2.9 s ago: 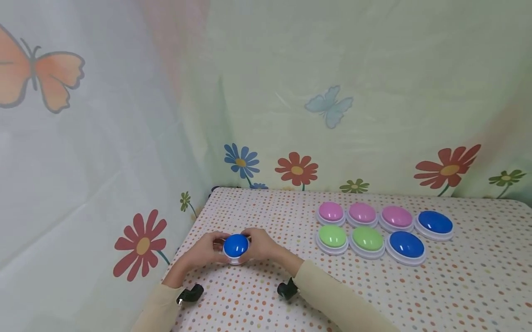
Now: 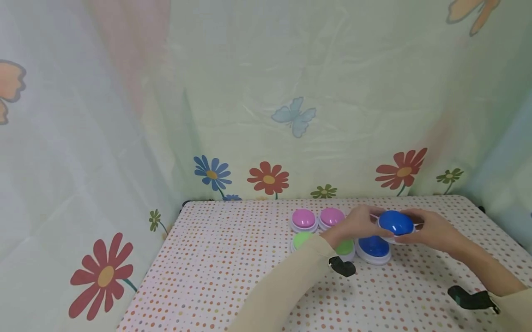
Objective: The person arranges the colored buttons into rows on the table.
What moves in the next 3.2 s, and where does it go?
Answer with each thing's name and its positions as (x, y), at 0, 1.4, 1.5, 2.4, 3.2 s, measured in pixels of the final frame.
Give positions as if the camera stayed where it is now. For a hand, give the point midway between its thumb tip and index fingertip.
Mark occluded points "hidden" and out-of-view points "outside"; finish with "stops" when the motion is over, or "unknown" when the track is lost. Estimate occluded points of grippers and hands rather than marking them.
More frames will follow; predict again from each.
blue dome button with white base: (396, 224) (412, 246) stops
left hand: (400, 223) (418, 243) stops
right hand: (407, 226) (427, 246) stops

